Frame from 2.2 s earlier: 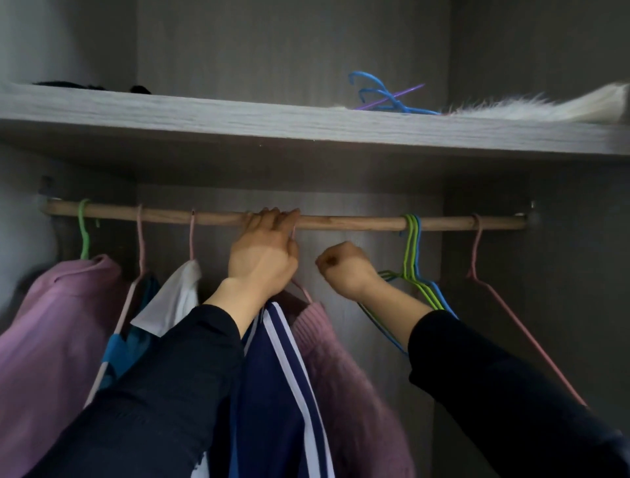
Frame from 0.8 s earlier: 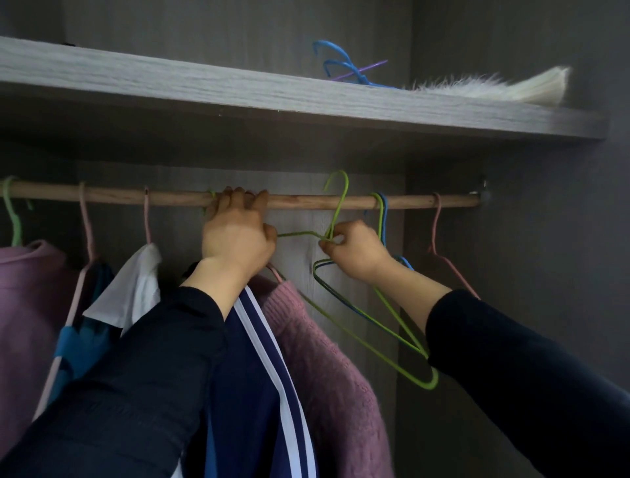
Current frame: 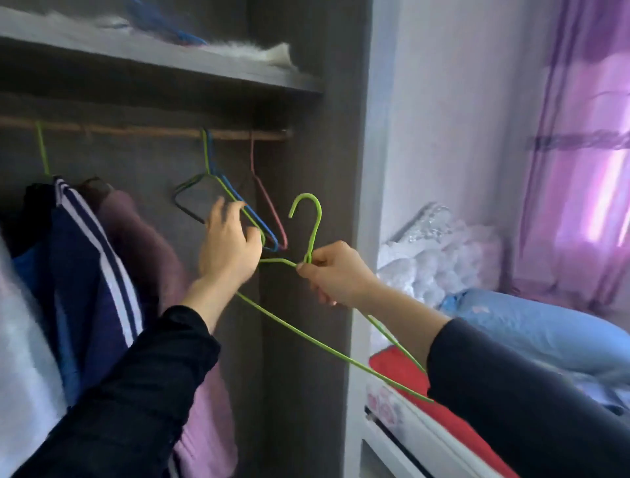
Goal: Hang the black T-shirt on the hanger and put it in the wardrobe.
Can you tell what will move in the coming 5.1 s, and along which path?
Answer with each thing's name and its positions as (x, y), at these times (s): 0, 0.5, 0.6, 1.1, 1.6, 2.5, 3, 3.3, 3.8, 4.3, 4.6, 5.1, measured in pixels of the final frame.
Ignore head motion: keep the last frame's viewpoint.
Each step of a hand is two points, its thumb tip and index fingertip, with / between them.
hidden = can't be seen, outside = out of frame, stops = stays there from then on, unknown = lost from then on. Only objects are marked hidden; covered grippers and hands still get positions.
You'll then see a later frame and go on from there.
green wire hanger: (310, 291) outside outside outside hidden outside outside outside outside outside outside outside
left hand: (249, 227)/(240, 202) (591, 406)/(572, 365) outside outside outside outside outside outside outside outside outside outside
right hand: (301, 267)/(311, 284) outside outside outside unknown

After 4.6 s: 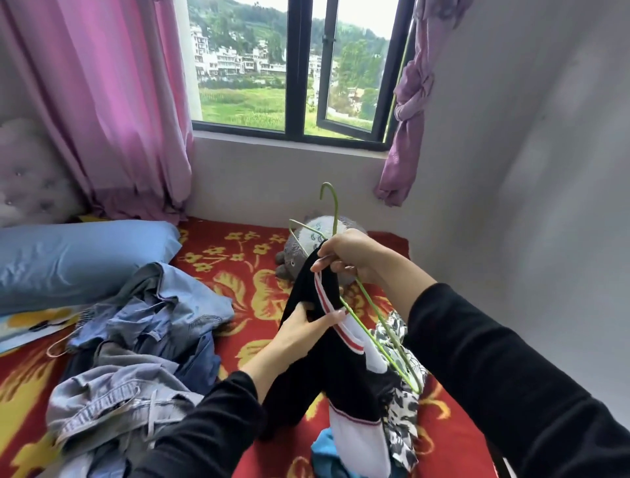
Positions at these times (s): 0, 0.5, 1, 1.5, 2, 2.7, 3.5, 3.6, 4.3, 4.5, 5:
green wire hanger: (346, 281) (406, 250) (410, 289) (395, 234) (342, 274) (341, 237) (179, 159) (110, 159) hidden hidden hidden
black number 23 T-shirt: (330, 365) (311, 327) (307, 341) (285, 359) (304, 352) (310, 340) (213, 322) (179, 336) hidden hidden hidden
left hand: (343, 311)/(323, 310) (259, 288)/(253, 301) (297, 235)/(300, 245) (314, 255)/(309, 271) (278, 233)/(283, 242) (267, 227)/(266, 232) (48, 188)/(58, 188) outside unknown
right hand: (323, 254)/(321, 253) (398, 224)/(399, 221) (392, 244)/(389, 270) (410, 236)/(408, 246) (357, 271)/(350, 295) (329, 217)/(331, 239) (233, 155)/(251, 178) (203, 152)/(227, 175) unknown

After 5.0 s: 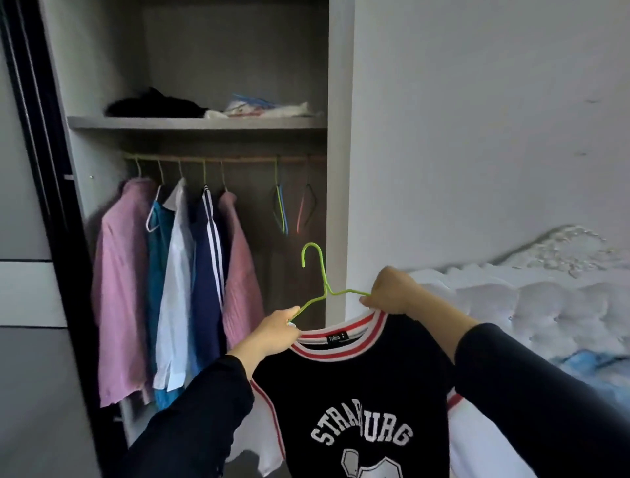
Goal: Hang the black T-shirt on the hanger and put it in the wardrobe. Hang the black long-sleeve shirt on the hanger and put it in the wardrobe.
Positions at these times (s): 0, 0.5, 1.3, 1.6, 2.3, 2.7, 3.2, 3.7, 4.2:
green wire hanger: (327, 298) (279, 239) (246, 172) (241, 184) (236, 184) (236, 184) (236, 184) (236, 184) hidden
black number 23 T-shirt: (354, 414) (302, 324) (267, 238) (273, 245) (264, 241) (264, 241) (264, 241) (264, 241) hidden
green wire hanger: (279, 200) (279, 200) (279, 200) (279, 200) (271, 198) (263, 192) (259, 195) (288, 236) (485, 422)
left hand: (295, 331)/(296, 305) (264, 256)/(269, 244) (238, 190)/(234, 172) (234, 186)/(229, 156) (233, 171)/(231, 156) (239, 171)/(231, 157) (243, 173)/(231, 156) (273, 211)/(271, 197) (416, 320)/(417, 305)
right hand: (363, 296)/(384, 298) (291, 239)/(292, 236) (259, 176)/(258, 173) (253, 190)/(256, 190) (274, 186)/(276, 178) (270, 181)/(270, 178) (258, 180)/(261, 189) (291, 213)/(293, 225) (490, 380)/(495, 408)

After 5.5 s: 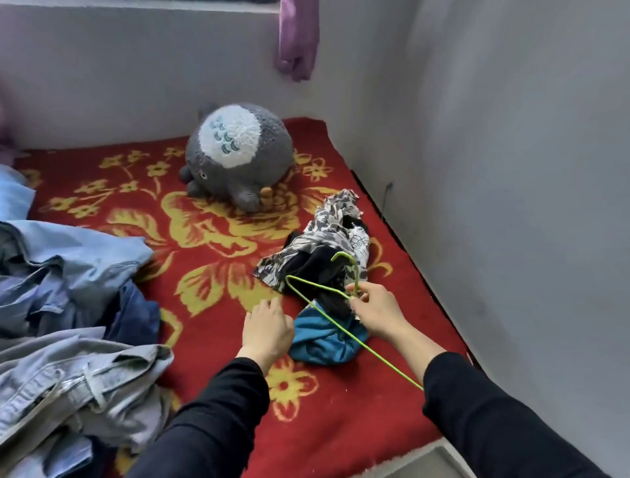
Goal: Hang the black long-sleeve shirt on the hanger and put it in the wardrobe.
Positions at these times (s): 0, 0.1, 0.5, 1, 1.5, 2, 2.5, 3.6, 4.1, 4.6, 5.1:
green wire hanger: (349, 315) (363, 299) (371, 289) (366, 295) (351, 287) (306, 185) (307, 231) (392, 165) (369, 201) (336, 135) (297, 166)
black and teal long-sleeve shirt: (323, 306) (323, 306) (323, 306) (326, 307) (314, 274) (221, 252) (238, 325) (312, 275) (288, 272) (282, 292) (287, 295)
left hand: (283, 313)/(278, 306) (298, 304)/(292, 300) (329, 316)/(309, 299) (333, 310)/(326, 310) (303, 277)/(313, 273) (241, 130)/(241, 126) (245, 238)/(253, 249) (234, 248)/(242, 252) (197, 173)/(197, 172) (252, 165)/(252, 181) (233, 149)/(237, 163)
right hand: (350, 300)/(342, 292) (362, 284)/(355, 280) (369, 295)/(373, 298) (360, 304)/(359, 307) (328, 252)/(327, 270) (280, 126)/(276, 154) (280, 218)/(270, 211) (399, 154)/(395, 144) (361, 194)/(357, 187) (359, 87)/(340, 101) (313, 134)/(296, 154)

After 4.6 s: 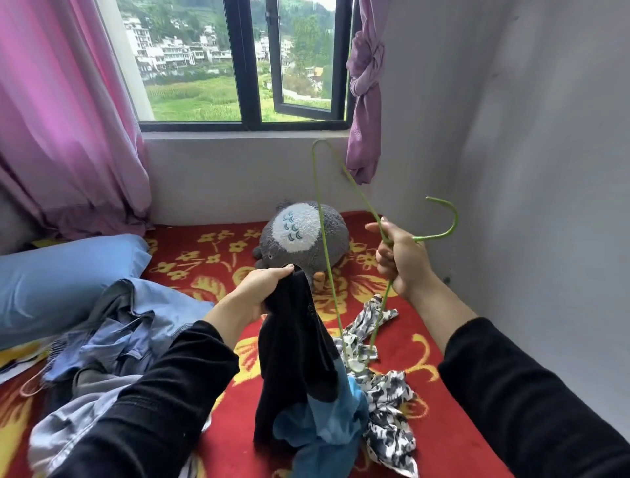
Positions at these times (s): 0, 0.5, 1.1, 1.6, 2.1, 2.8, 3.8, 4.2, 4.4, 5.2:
green wire hanger: (364, 251) (329, 273) (314, 260) (292, 199) (269, 186) outside hidden hidden hidden hidden
black and teal long-sleeve shirt: (305, 379) (309, 383) (308, 354) (293, 311) (272, 310) outside hidden hidden hidden hidden
left hand: (296, 268)/(296, 279) (284, 256)/(286, 265) (204, 241)/(208, 244) (205, 192)/(212, 202) (185, 209)/(186, 215) unknown
right hand: (382, 220)/(367, 229) (342, 252)/(328, 266) (318, 250)/(326, 272) (287, 194)/(297, 201) (264, 173)/(266, 180) outside/(23, 238) unknown

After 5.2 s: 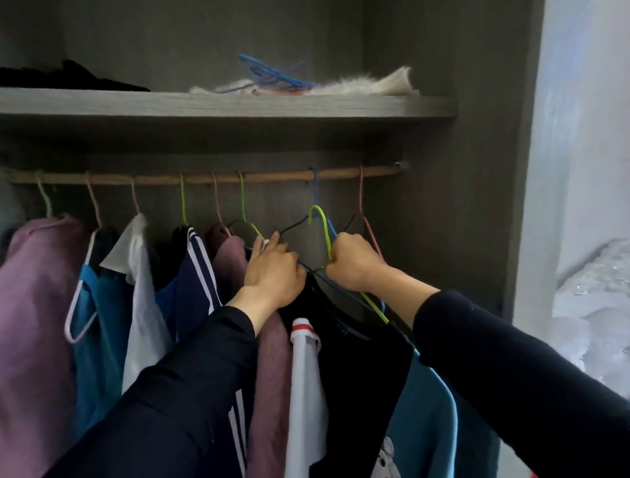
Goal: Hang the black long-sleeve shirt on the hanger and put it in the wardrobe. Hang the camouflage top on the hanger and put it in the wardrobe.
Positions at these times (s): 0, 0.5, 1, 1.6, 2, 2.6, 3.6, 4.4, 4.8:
green wire hanger: (335, 276) (286, 211) (278, 219) (280, 223) (280, 223) (280, 223) hidden hidden hidden
black and teal long-sleeve shirt: (374, 389) (319, 305) (314, 302) (312, 314) (312, 314) (312, 314) (312, 314) hidden hidden
blue wire hanger: (320, 225) (320, 225) (320, 225) (328, 244) (324, 232) (346, 272) hidden hidden hidden
left hand: (299, 261)/(298, 254) (266, 248)/(255, 230) (267, 248)/(258, 231) (269, 251)/(264, 212) (265, 253)/(263, 215) (287, 244)/(290, 223) outside unknown
right hand: (328, 266)/(333, 261) (284, 203)/(289, 200) (276, 213)/(283, 212) (310, 213)/(321, 208) (309, 191)/(311, 188) (322, 229)/(318, 236) unknown

